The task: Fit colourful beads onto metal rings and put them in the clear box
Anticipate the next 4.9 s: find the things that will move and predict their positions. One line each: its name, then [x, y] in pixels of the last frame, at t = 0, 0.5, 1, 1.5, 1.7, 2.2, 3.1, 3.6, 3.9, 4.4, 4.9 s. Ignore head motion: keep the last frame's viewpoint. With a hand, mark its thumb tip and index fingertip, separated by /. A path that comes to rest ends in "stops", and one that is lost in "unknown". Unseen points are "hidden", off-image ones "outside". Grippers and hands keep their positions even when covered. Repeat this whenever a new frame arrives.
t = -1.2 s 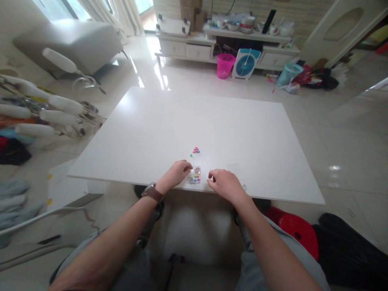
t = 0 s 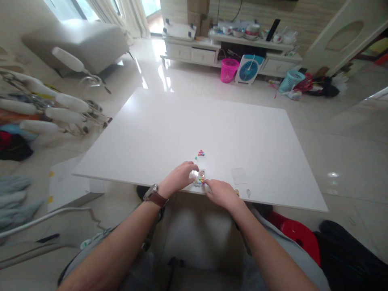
clear plastic bead box: [199, 179] [199, 179] [199, 179] [199, 179] [197, 178] [196, 178] [193, 180] [202, 179] [207, 178] stops
bunch of pink and blue beads: [201, 153] [201, 153] [201, 153] [201, 153] [201, 153] [201, 153] [209, 157] [220, 167] stops
left hand: [193, 177]/[199, 174] [183, 178]/[188, 173] [180, 177]/[185, 171] [184, 181]/[189, 174] [186, 181]/[190, 175] [186, 181]/[191, 175] [189, 178]/[192, 174] unknown
right hand: [208, 191]/[204, 184] [195, 170]/[195, 162] [195, 162]/[193, 164] [204, 179]/[200, 179] [205, 181]/[202, 181] [205, 177]/[204, 178] [205, 159]/[205, 160] [230, 175]/[228, 169] [234, 179]/[232, 174] [240, 179]/[237, 177] [240, 177]/[236, 175]

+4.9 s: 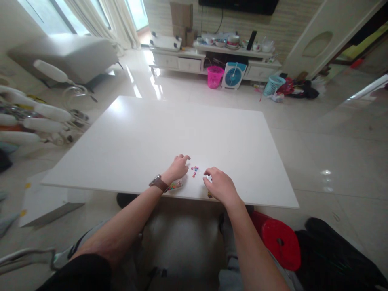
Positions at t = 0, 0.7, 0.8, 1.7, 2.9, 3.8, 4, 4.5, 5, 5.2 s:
left hand: [186, 168]/[191, 162] [171, 188]/[183, 173] [169, 189]/[180, 174] [170, 189]/[176, 184] [172, 191]/[177, 186] [172, 191]/[177, 186] [172, 192]/[177, 186] [172, 191]/[178, 185] [174, 192]/[181, 185] [175, 191]/[181, 184]
right hand: [205, 178]/[204, 176] [195, 187]/[190, 180] [196, 185]/[191, 180] [189, 180]/[187, 181] [190, 187]/[189, 188] [185, 188]/[187, 190] [185, 189]/[187, 190] [185, 189]/[188, 191] [186, 191]/[188, 191] [185, 192]/[187, 190]

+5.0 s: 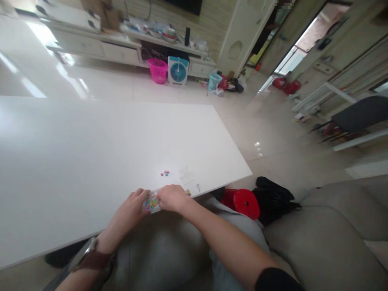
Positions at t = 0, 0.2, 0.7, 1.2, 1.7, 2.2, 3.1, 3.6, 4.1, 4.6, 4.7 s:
right hand: [161, 202]/[162, 200] [160, 203]/[161, 200] [159, 203]/[161, 199] [159, 200]/[161, 196] [167, 190]/[166, 186] [173, 185]/[170, 187] [161, 191]/[159, 193] [157, 191]/[157, 193] [157, 190]/[157, 189] [170, 177]/[165, 176] [169, 179]/[162, 175]

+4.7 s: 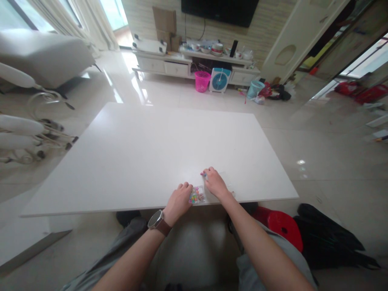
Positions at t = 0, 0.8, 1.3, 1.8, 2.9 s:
bunch of pink and blue beads: [204, 175] [206, 176] [202, 187] [202, 186] [199, 189]
right hand: [209, 179]/[203, 174] [207, 179]/[205, 179] [203, 189]/[201, 190] stops

